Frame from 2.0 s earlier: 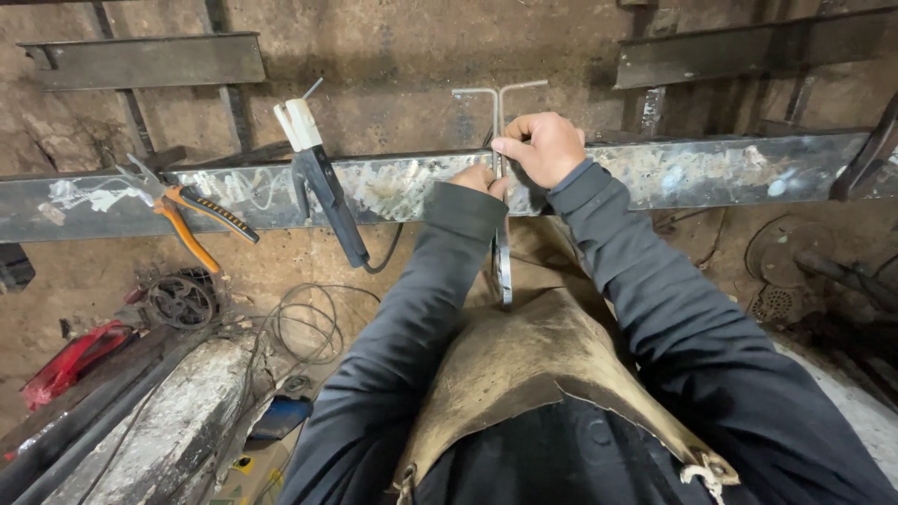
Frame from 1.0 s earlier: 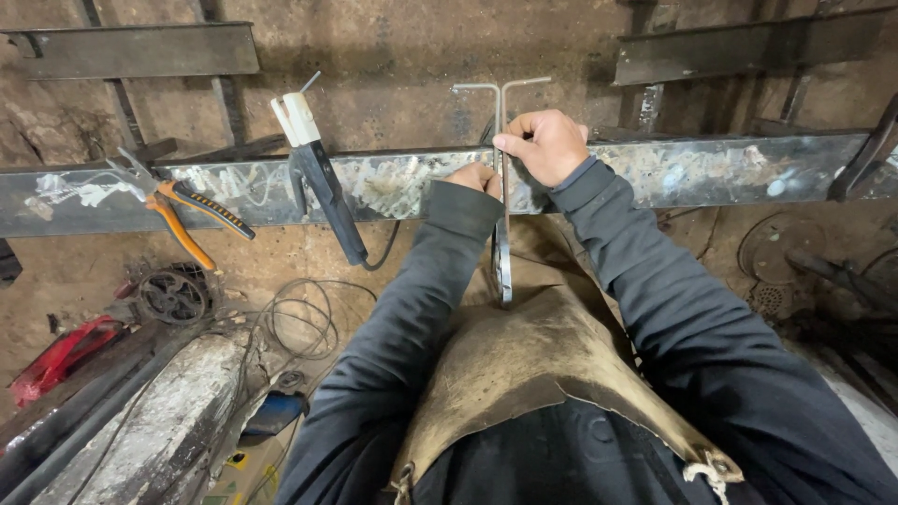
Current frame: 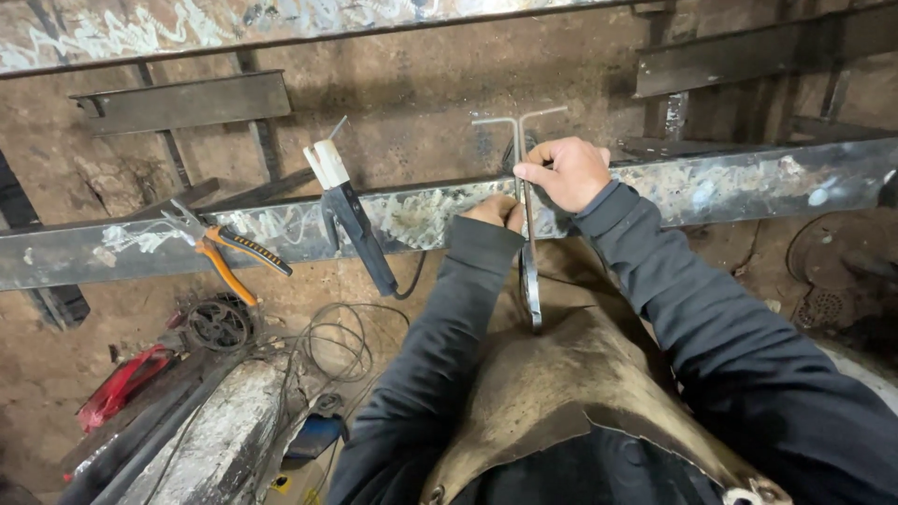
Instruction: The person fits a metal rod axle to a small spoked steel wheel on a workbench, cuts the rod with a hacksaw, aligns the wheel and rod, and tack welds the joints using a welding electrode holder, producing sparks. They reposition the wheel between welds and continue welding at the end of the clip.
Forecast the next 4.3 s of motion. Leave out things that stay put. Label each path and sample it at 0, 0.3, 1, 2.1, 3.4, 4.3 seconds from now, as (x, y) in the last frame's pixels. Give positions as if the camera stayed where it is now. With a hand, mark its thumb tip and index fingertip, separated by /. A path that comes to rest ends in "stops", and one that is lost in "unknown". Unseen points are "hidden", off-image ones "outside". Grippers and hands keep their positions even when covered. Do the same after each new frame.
left hand: (521, 207)/(514, 202) (521, 209)/(513, 203) (524, 209)/(514, 206) (519, 207)/(512, 210) (525, 209)/(519, 211) (527, 218)/(520, 219)

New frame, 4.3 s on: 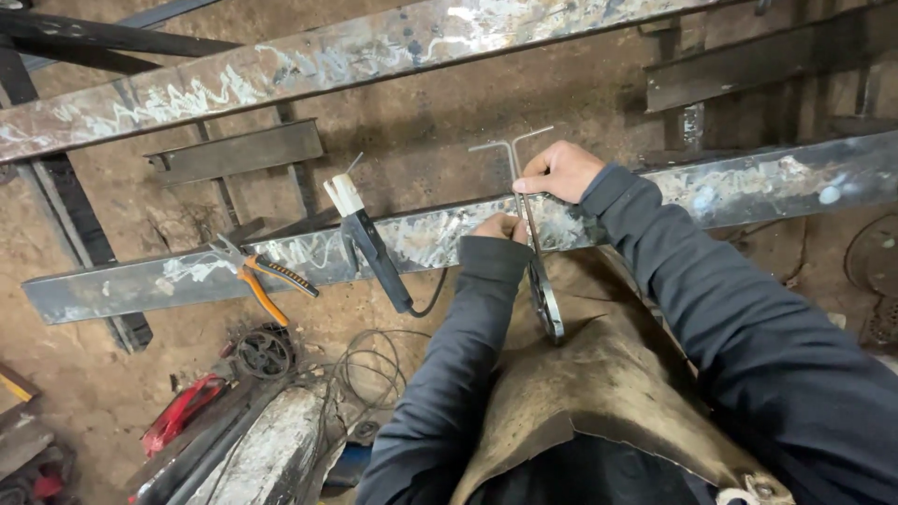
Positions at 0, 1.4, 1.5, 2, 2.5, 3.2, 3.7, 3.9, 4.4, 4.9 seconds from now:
black and white welding electrode holder: (366, 240) (370, 233) (367, 234) (368, 234) (443, 263) (475, 252) (480, 250) (483, 249) (453, 309) (450, 307)
left hand: (524, 222)/(518, 224) (401, 238)/(372, 238) (393, 246)/(360, 249) (390, 245)/(370, 252) (459, 288)/(430, 269) (485, 283)/(460, 257) (486, 281)/(462, 254) (488, 281)/(465, 254) (464, 327)/(452, 304) (459, 328)/(447, 306)

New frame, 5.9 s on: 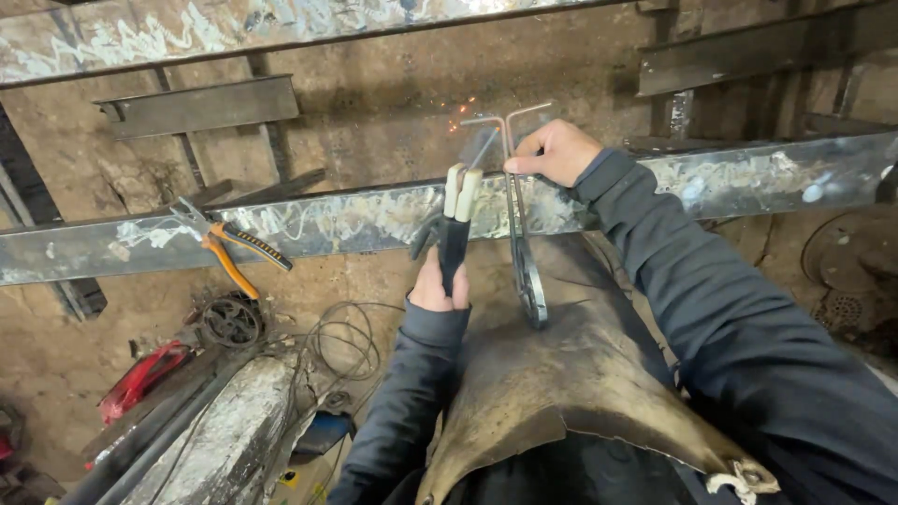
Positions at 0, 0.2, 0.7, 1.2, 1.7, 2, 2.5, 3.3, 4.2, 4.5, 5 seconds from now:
black and white welding electrode holder: (453, 236) (459, 228) (463, 226) (463, 224) (458, 223) (452, 226) (462, 224) (343, 192) (350, 181) stops
left hand: (460, 269)/(444, 241) (465, 262)/(447, 233) (468, 259)/(444, 232) (470, 256)/(448, 228) (465, 255)/(443, 239) (463, 255)/(444, 230) (467, 257)/(444, 231) (369, 218)/(337, 208) (492, 263)/(492, 238) (497, 264)/(501, 239) (489, 264)/(490, 246)
right hand: (512, 168)/(513, 167) (511, 168)/(513, 166) (512, 167)/(514, 166) (511, 161)/(518, 160) (511, 161)/(525, 161) (514, 165)/(518, 163) (513, 167)/(517, 163) (562, 280)/(583, 279) (560, 296)/(584, 300) (557, 296)/(582, 300) (571, 278)/(579, 274)

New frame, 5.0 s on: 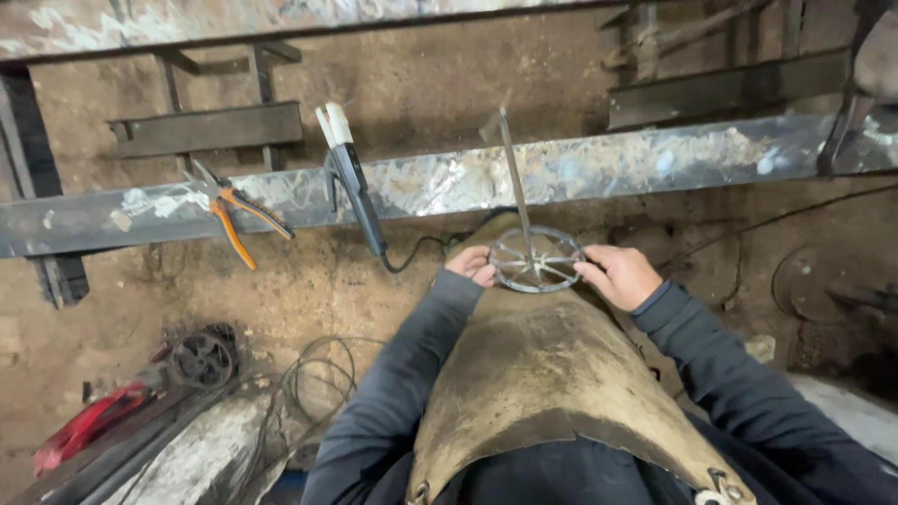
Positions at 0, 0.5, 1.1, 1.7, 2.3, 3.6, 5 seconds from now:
spoked steel wheel with T-shaped rod fork: (526, 231) (528, 219) (527, 234) (500, 216) (516, 213) (523, 215) (499, 221)
left hand: (491, 270)/(491, 254) (476, 259)/(471, 243) (470, 254)/(470, 239) (470, 230)/(468, 212) (495, 242)/(496, 227) (513, 261)/(498, 234) (498, 272)/(505, 229)
right hand: (576, 266)/(583, 264) (561, 238)/(558, 226) (561, 234)/(551, 219) (557, 281)/(562, 267) (546, 293)/(569, 287) (562, 293)/(588, 289) (533, 333)/(552, 310)

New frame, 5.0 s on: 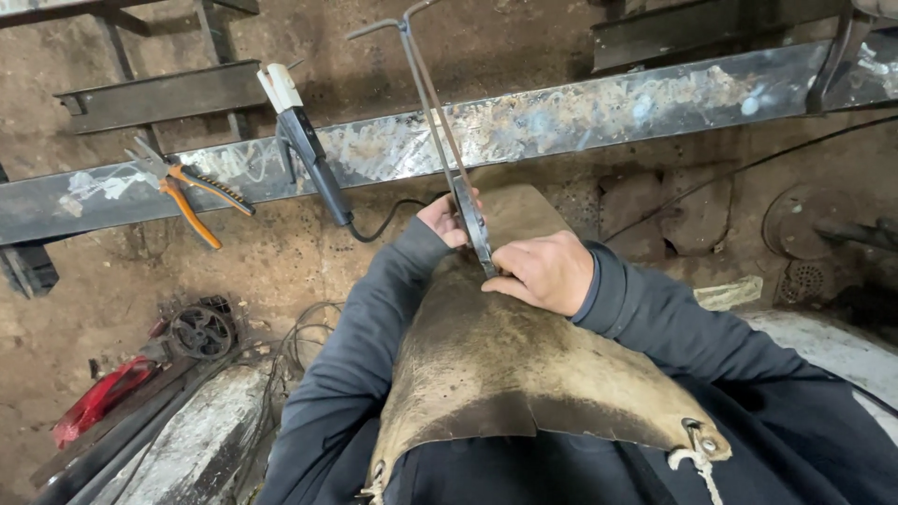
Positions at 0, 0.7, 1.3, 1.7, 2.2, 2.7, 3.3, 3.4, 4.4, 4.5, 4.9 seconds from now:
spoked steel wheel with T-shaped rod fork: (459, 180) (484, 174) (489, 176) (488, 172) (483, 174) (482, 173) (492, 120) (495, 107) (498, 102) stops
left hand: (463, 235)/(473, 191) (484, 234)/(480, 195) (488, 235)/(475, 201) (489, 238)/(473, 198) (489, 241)/(473, 197) (488, 239)/(471, 200) (461, 175)/(454, 153) (460, 162)/(454, 138) (465, 156)/(453, 131) (464, 154)/(451, 132) (473, 145)/(450, 140)
right hand: (488, 293)/(507, 269) (515, 281)/(540, 261) (513, 285)/(514, 253) (512, 290)/(516, 257) (515, 292)/(533, 263) (520, 287)/(540, 259) (545, 190)/(552, 179) (546, 173)/(551, 163) (541, 165)/(551, 157) (541, 165)/(551, 157) (541, 152)/(571, 142)

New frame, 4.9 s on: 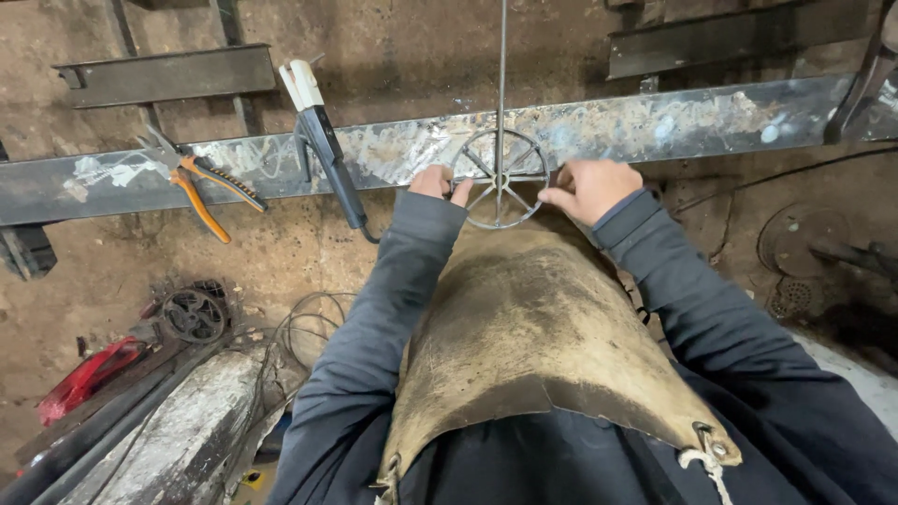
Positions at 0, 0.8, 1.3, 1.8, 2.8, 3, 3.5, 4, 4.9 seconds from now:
spoked steel wheel with T-shaped rod fork: (501, 137) (500, 151) (498, 150) (500, 151) (503, 168) (509, 155) (490, 172) (499, 180) (514, 169)
left hand: (469, 181)/(446, 173) (470, 194)/(445, 195) (512, 193)/(482, 197) (513, 197)/(485, 199) (518, 191)/(488, 185) (522, 180)/(491, 181) (503, 207)/(492, 232) (487, 245)/(487, 265) (526, 185)/(522, 186)
right hand: (537, 196)/(565, 187) (484, 168)/(524, 148) (484, 170)/(522, 150) (488, 172)/(525, 152) (496, 155)/(501, 120) (474, 145)/(478, 118) (430, 147)/(414, 132) (449, 162)/(429, 127) (456, 180)/(428, 130)

